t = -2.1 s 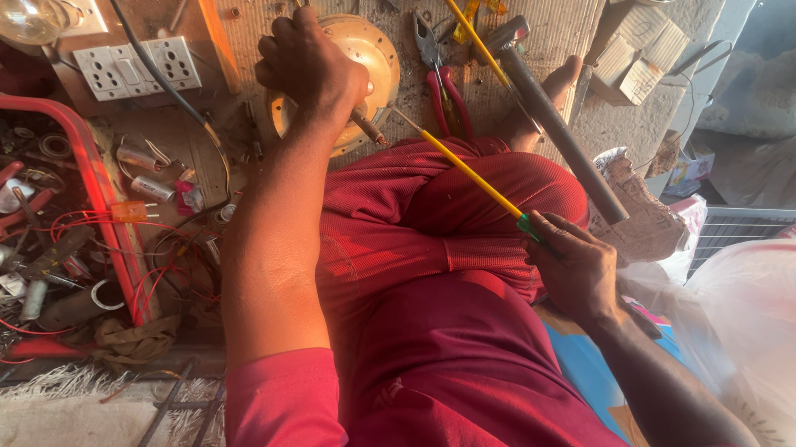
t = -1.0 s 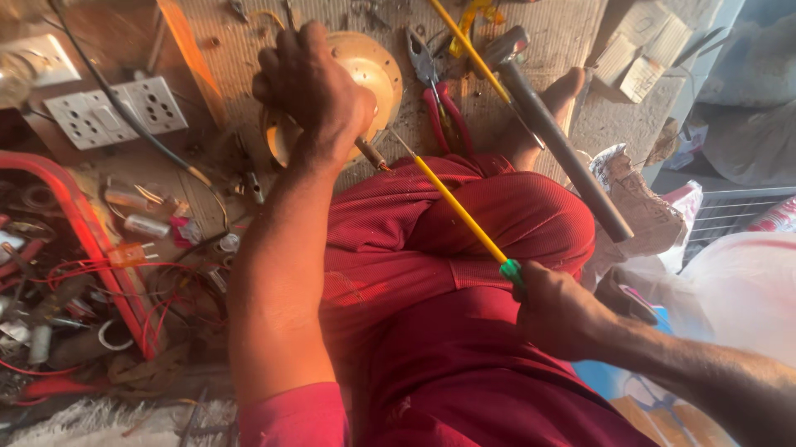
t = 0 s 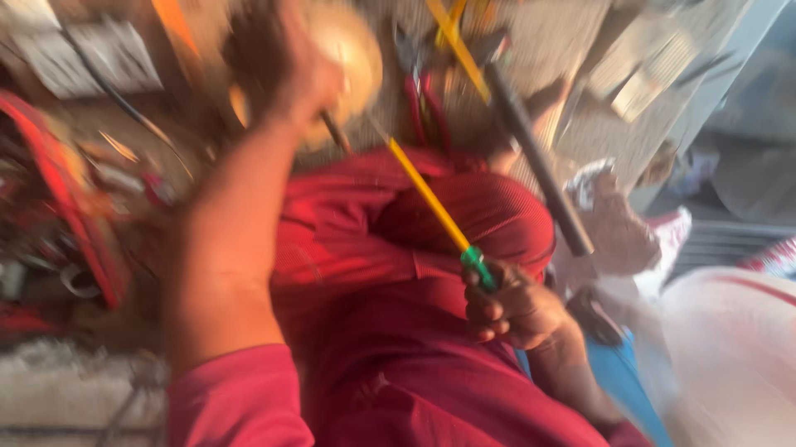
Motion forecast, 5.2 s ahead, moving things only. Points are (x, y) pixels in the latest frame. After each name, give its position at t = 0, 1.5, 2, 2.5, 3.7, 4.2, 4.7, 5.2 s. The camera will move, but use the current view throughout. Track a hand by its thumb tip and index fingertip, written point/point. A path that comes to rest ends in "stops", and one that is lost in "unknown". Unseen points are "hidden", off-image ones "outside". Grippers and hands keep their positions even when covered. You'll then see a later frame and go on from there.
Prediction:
round gold fan motor housing: (313, 72) hidden hidden (272, 50) (337, 95) (335, 88) (351, 99) (339, 85)
long yellow screwdriver with green handle: (438, 209) (369, 191) (374, 186) (380, 177) outside outside stops
right hand: (484, 302)/(471, 273) (442, 322)/(438, 299) (456, 320)/(444, 295) (460, 319)/(452, 290) (447, 43)/(464, 28) (387, 95)/(415, 40) (377, 97)/(402, 76) (387, 107)/(403, 99)

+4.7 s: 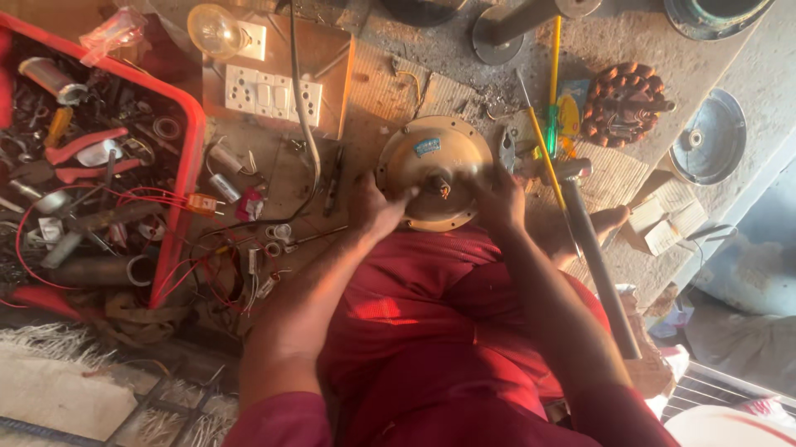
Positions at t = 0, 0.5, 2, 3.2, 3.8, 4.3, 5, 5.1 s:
round gold fan motor housing: (435, 171) (452, 161) (436, 172) (434, 169) stops
left hand: (413, 189)/(378, 175) (418, 191)/(393, 161) (474, 184)/(469, 190) (465, 189)/(457, 196) (464, 189)/(456, 194) (466, 185)/(453, 190) (465, 180)/(447, 185) (465, 177)/(448, 184)
right hand: (463, 177)/(480, 167) (487, 188)/(496, 186) (440, 176)/(446, 175) (553, 323)/(542, 327) (534, 241)/(522, 229) (518, 193)/(472, 185) (493, 185)/(454, 174) (489, 188)/(455, 176)

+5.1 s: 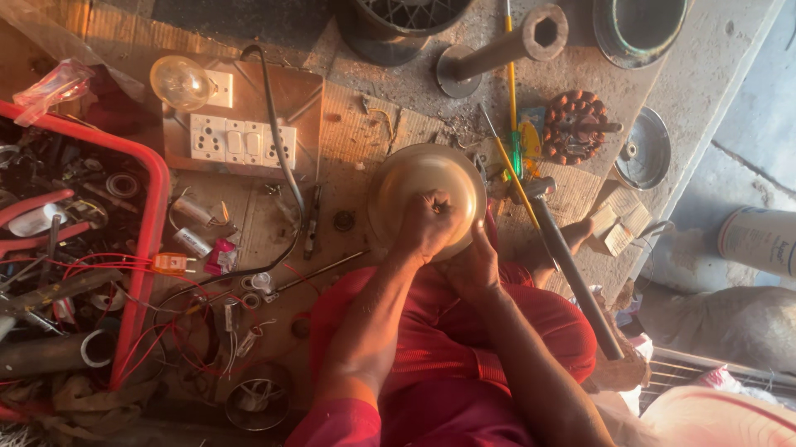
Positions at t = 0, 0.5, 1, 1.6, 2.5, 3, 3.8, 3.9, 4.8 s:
round gold fan motor housing: (427, 202) (471, 213) (462, 209) (466, 211) (462, 205) (448, 204) (415, 232) (416, 230) (437, 217)
small yellow-handled screwdriver: hidden hidden hidden hidden hidden (178, 333) (178, 333) (178, 333) (222, 340)
left hand: (457, 211)/(442, 220) (451, 194)/(430, 197) (399, 188)/(404, 174) (405, 176)/(400, 182) (476, 165)/(476, 173) (496, 203)/(490, 204) (313, 282)/(325, 267) (247, 287)/(247, 283) (228, 340)/(225, 322)
right hand: (480, 218)/(442, 210) (470, 250)/(471, 254) (448, 249)/(495, 212) (451, 250)/(495, 215) (465, 252)/(468, 233) (487, 237)/(488, 196) (454, 253)/(456, 236) (457, 257)/(460, 242) (484, 225)/(502, 210)

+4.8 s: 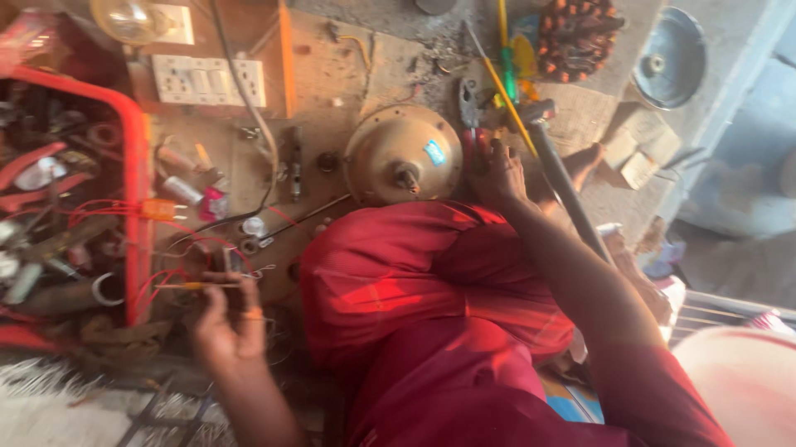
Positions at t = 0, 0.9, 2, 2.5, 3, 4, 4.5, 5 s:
red-handled combination pliers: (471, 129) (514, 158) (543, 155) (548, 131) (552, 124) (559, 108) (565, 154) (570, 191)
small yellow-handled screwdriver: (197, 286) (418, 70) (437, 81) (462, 101) (451, 92) (468, 98) (459, 101) (448, 67)
left hand: (210, 287)/(206, 271) (431, 99)/(426, 85) (433, 103)/(434, 86) (440, 111)/(445, 117) (441, 112)/(441, 103) (442, 113)/(450, 109) (435, 120)/(439, 116) (443, 93)/(440, 84)
right hand: (473, 159)/(493, 141) (515, 194)/(505, 180) (520, 181)/(530, 152) (537, 178)/(563, 111) (621, 132)/(640, 56) (536, 168)/(569, 91) (584, 181)/(612, 115) (555, 229)/(576, 164)

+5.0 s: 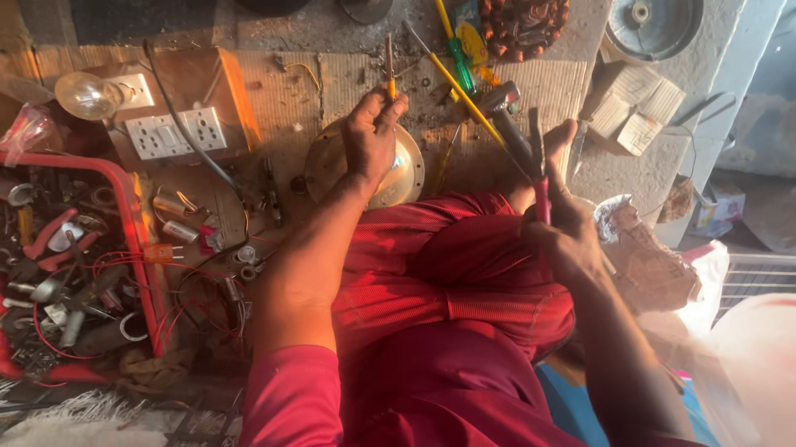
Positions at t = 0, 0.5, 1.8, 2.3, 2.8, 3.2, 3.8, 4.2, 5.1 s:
red-handled combination pliers: (541, 186) (528, 189) (548, 167) (525, 191) (517, 189) (535, 188) (563, 186) (546, 190) (554, 200)
small yellow-handled screwdriver: (391, 82) (397, 95) (382, 101) (385, 100) (408, 111) (427, 115) (398, 94) (403, 104) (305, 138)
left hand: (400, 104)/(397, 95) (405, 111)/(406, 107) (399, 117)/(401, 107) (398, 116)/(399, 99) (406, 120)/(412, 121) (411, 125)/(414, 128) (404, 110)/(404, 105) (410, 117)/(412, 110) (303, 168)/(300, 167)
right hand: (527, 228)/(547, 156) (519, 238)/(540, 167) (523, 216)/(530, 183) (509, 235)/(518, 214) (503, 234)/(512, 217) (575, 198)/(590, 175) (533, 224)/(542, 206) (521, 231)/(529, 218) (523, 242)/(531, 226)

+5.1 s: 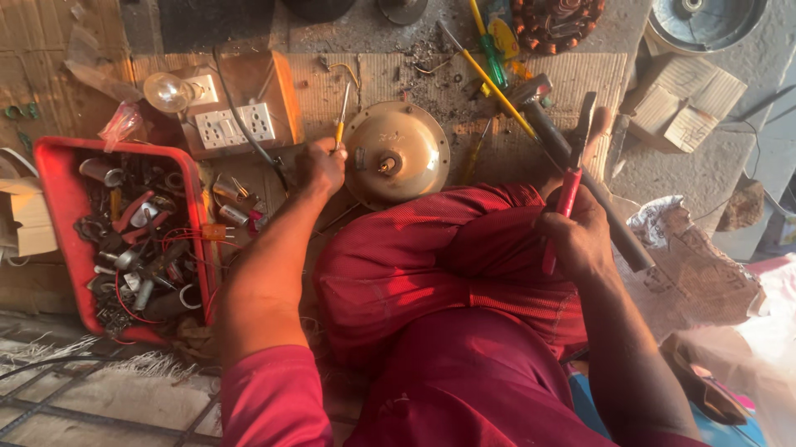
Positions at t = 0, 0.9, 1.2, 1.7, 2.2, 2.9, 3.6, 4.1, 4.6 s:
red-handled combination pliers: (573, 178) (565, 165) (562, 164) (530, 142) (482, 128) (556, 158) (549, 156) (560, 157) (571, 159)
small yellow-handled screwdriver: (341, 127) (400, 70) (406, 71) (425, 84) (408, 110) (408, 77) (419, 78) (439, 87) (414, 80)
left hand: (338, 154)/(336, 153) (415, 86)/(416, 78) (417, 87)/(414, 76) (422, 97)/(425, 89) (419, 106)/(425, 102) (420, 94)/(422, 84) (421, 96)/(428, 85) (428, 107)/(436, 102) (406, 100)/(409, 97)
right hand: (540, 220)/(549, 205) (537, 209)/(543, 193) (534, 208)/(543, 193) (524, 193)/(532, 166) (517, 143)/(528, 120) (537, 202)/(547, 192) (531, 201)/(541, 185) (565, 151)/(571, 121) (551, 207)/(551, 189)

